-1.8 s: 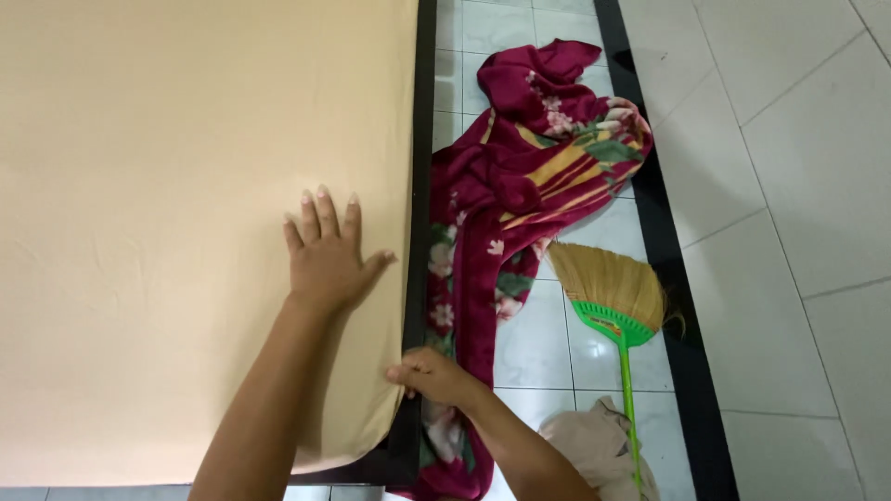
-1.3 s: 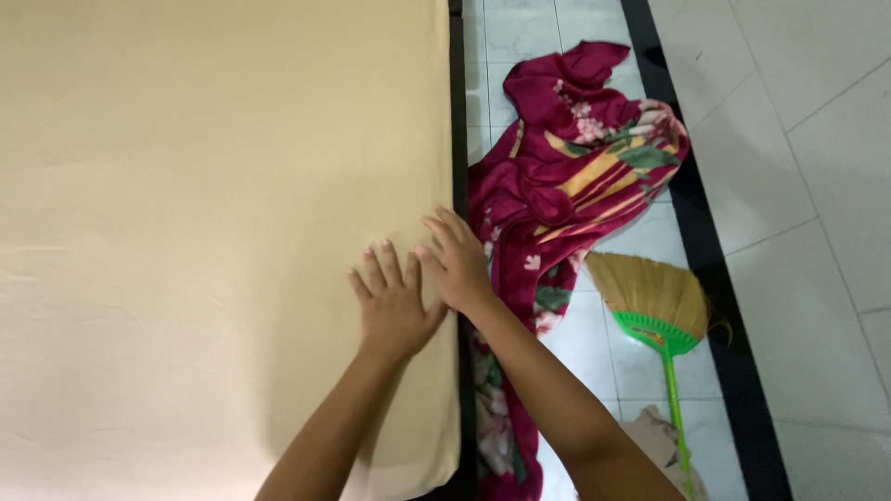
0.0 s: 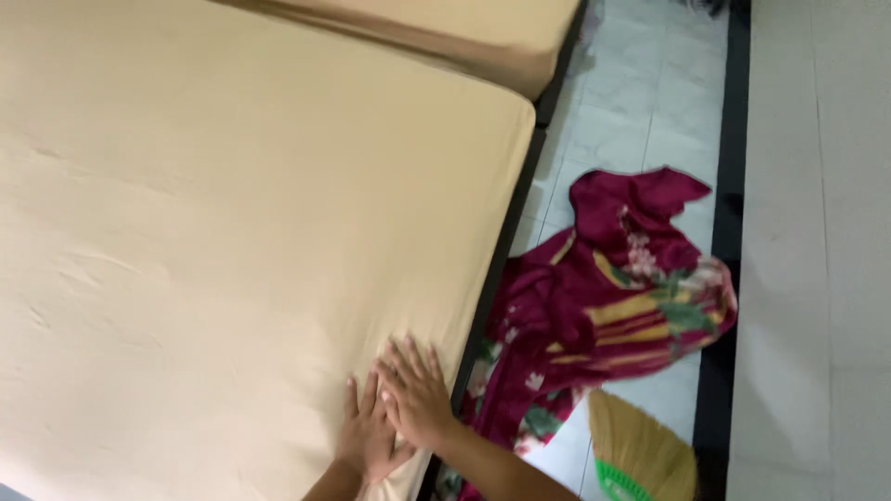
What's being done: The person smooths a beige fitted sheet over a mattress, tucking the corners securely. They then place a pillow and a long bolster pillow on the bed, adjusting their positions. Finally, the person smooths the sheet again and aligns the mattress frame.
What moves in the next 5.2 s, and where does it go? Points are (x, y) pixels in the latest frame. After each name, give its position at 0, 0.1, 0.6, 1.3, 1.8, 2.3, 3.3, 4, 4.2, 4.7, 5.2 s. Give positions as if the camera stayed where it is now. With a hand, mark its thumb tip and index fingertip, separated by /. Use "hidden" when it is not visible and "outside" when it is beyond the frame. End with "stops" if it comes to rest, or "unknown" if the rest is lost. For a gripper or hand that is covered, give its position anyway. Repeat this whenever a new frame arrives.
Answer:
beige fitted sheet: (230, 257) (226, 251) (183, 248) stops
beige fitted sheet: (459, 28) (459, 28) (459, 28) (459, 28) (459, 28) outside outside outside outside outside outside
left hand: (422, 436)/(406, 381) (425, 439)/(407, 385) (396, 440)/(384, 397) (441, 177)/(425, 168) (430, 116)/(409, 118) (421, 103)/(407, 105) (422, 99)/(418, 101) (420, 93)/(416, 97) (419, 94)/(415, 98) (423, 101)/(419, 106) (376, 91)/(346, 83)
right hand: (384, 386)/(377, 356) (390, 396)/(379, 364) (490, 324)/(474, 289) (481, 114)/(469, 97) (435, 87)/(422, 91) (413, 128)/(411, 125) (433, 128)/(431, 118) (459, 138)/(458, 126) (449, 141)/(455, 143) (423, 124)/(422, 123) (403, 135)/(396, 122)

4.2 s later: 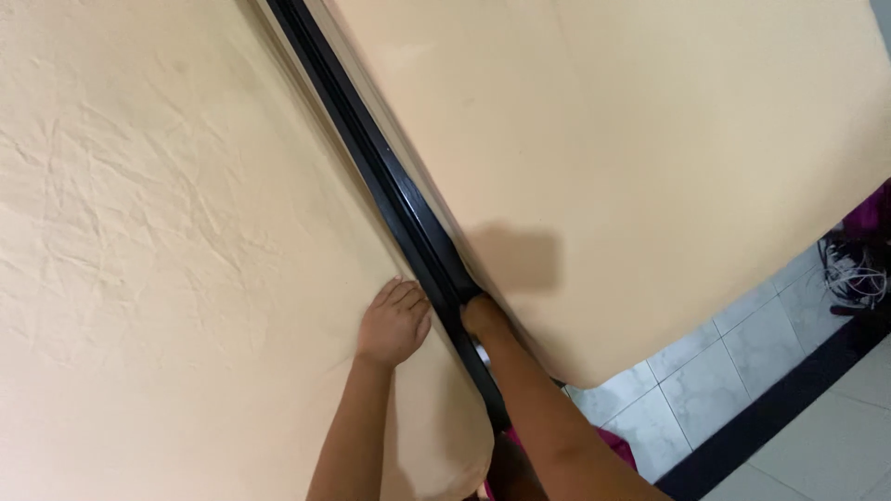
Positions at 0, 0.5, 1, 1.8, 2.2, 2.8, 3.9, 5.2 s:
beige fitted sheet: (181, 257) (181, 257) (181, 257) (181, 257) (181, 257) (120, 167) (135, 183) (130, 140)
beige fitted sheet: (620, 153) (620, 154) (592, 128) (562, 132) (565, 137) (571, 148) (571, 148) (549, 107)
left hand: (429, 315)/(427, 308) (435, 313)/(432, 306) (396, 262)/(374, 223) (378, 235)/(359, 210) (377, 233)/(358, 207) (376, 235)/(349, 195) (376, 246)/(346, 205) (360, 194)/(334, 159)
right hand: (461, 313)/(472, 311) (449, 281)/(457, 269) (434, 255)/(445, 231) (396, 203)/(405, 191) (401, 216)/(409, 190) (380, 216)/(364, 227) (371, 224)/(362, 217) (386, 147)/(380, 128)

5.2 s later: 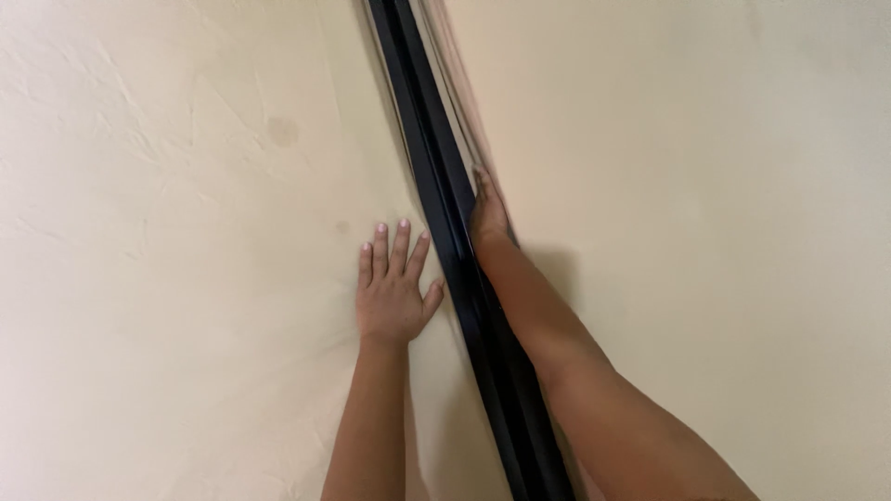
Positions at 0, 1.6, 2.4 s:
beige fitted sheet: (209, 250) (216, 318) (179, 437)
beige fitted sheet: (682, 230) (764, 294) (775, 377)
left hand: (441, 283)/(425, 235) (498, 359)/(506, 340) outside
right hand: (477, 214)/(476, 191) (545, 413)/(535, 375) outside

